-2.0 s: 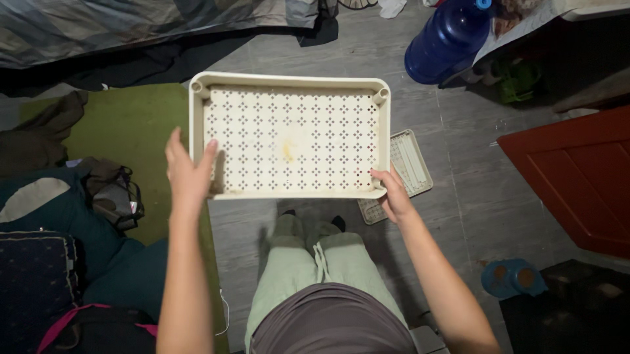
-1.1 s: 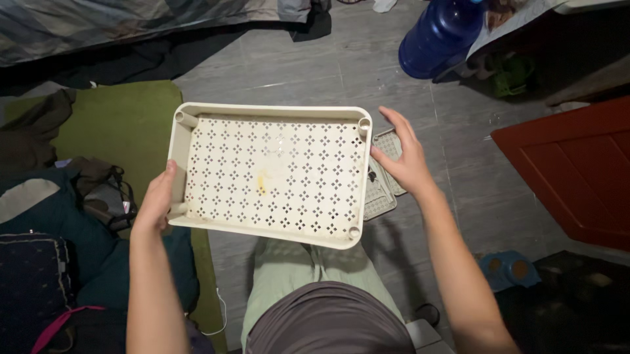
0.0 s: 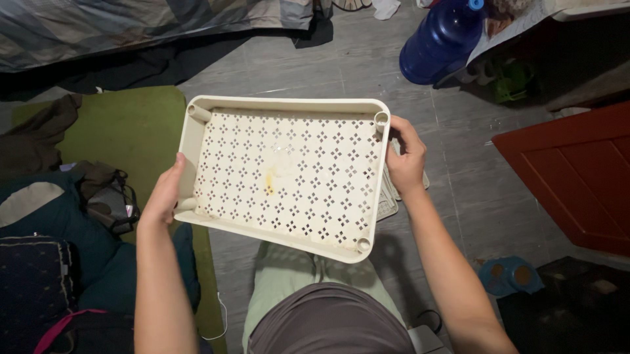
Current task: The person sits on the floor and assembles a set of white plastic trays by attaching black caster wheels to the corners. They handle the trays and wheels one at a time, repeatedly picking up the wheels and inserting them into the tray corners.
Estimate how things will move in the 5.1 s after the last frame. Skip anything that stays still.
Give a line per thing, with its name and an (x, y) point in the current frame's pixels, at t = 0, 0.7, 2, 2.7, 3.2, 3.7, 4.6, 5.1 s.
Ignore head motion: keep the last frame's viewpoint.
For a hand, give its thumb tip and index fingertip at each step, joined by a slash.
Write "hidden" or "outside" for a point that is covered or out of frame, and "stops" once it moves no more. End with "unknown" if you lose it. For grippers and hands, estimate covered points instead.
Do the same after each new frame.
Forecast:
white perforated plastic tray: (283, 175) (284, 171) (271, 142) (275, 144) (278, 145) (274, 143) (290, 154) (300, 158)
left hand: (180, 155)/(195, 164) (178, 153)/(192, 159) (199, 157)/(209, 161) (202, 161)/(215, 164) (204, 160)/(217, 164) (200, 161)/(211, 161) (207, 160)/(222, 166) (248, 170)/(232, 159)
right hand: (380, 136)/(383, 120) (382, 147)/(384, 127) (404, 200)/(398, 198) (411, 190)/(397, 193) (385, 173)/(379, 181) (389, 169)/(376, 179) (367, 164)/(359, 158) (353, 179)/(352, 173)

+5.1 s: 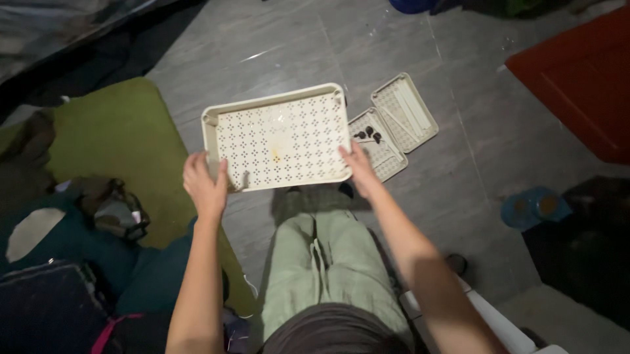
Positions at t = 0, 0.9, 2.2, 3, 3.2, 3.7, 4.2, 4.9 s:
white perforated plastic tray: (279, 139) (323, 121) (308, 79) (314, 77) (312, 82) (309, 84) (309, 87) (306, 103)
black caster wheel: (377, 137) (377, 137) (359, 134) (362, 112) (364, 103) (350, 96) (332, 110) (319, 121)
left hand: (224, 164)/(205, 155) (325, 143)/(319, 141) (293, 90)/(292, 96) (299, 87)/(299, 95) (299, 93)/(299, 100) (299, 97)/(298, 105) (306, 105)/(303, 110) (290, 108)/(295, 117)
right hand: (340, 151)/(340, 143) (326, 144)/(331, 139) (356, 141)/(359, 135) (368, 117)/(363, 112) (371, 107)/(364, 102) (354, 100)/(354, 92) (327, 115)/(330, 109) (313, 130)/(314, 121)

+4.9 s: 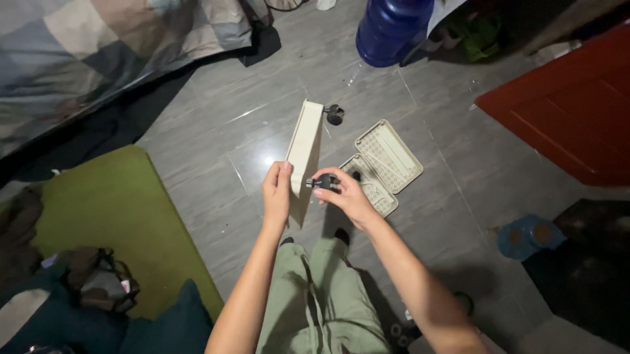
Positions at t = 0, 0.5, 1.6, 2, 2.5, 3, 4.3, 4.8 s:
white perforated plastic tray: (304, 157) (302, 180) (285, 200) (297, 199) (301, 205) (313, 205) (303, 177) (310, 172)
black caster wheel: (326, 182) (329, 185) (327, 191) (328, 189) (334, 196) (337, 191) (316, 209) (314, 209)
left hand: (285, 165)/(292, 176) (297, 172)/(299, 159) (315, 204)/(306, 195) (315, 204)/(308, 197) (320, 207)/(312, 204) (306, 199)/(305, 196) (296, 186)/(288, 174) (299, 183)/(292, 177)
right hand: (318, 192)/(317, 179) (319, 198)/(319, 178) (332, 189)/(320, 184) (329, 194)/(322, 180) (330, 204)/(332, 179) (337, 200)/(331, 184) (307, 218)/(314, 195) (308, 217)/(314, 194)

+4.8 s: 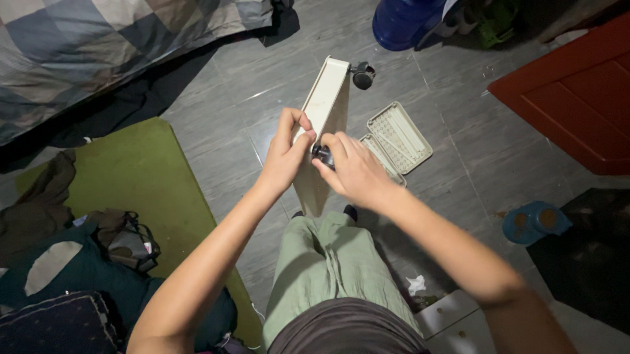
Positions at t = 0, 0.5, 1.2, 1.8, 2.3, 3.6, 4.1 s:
white perforated plastic tray: (321, 123) (324, 107) (329, 120) (334, 152) (327, 157) (331, 144) (325, 100)
black caster wheel: (324, 155) (327, 157) (339, 154) (335, 182) (333, 184) (340, 170) (335, 142)
left hand: (310, 133)/(304, 127) (314, 136)/(308, 130) (330, 151)/(304, 117) (329, 172)/(321, 137) (331, 182)/(317, 145) (330, 161)/(324, 127) (312, 133)/(301, 127)
right hand: (317, 164)/(325, 142) (318, 162)/(320, 152) (328, 165)/(335, 137) (330, 166)/(320, 131) (334, 177)/(322, 136) (341, 155)/(331, 122) (327, 147)/(333, 127)

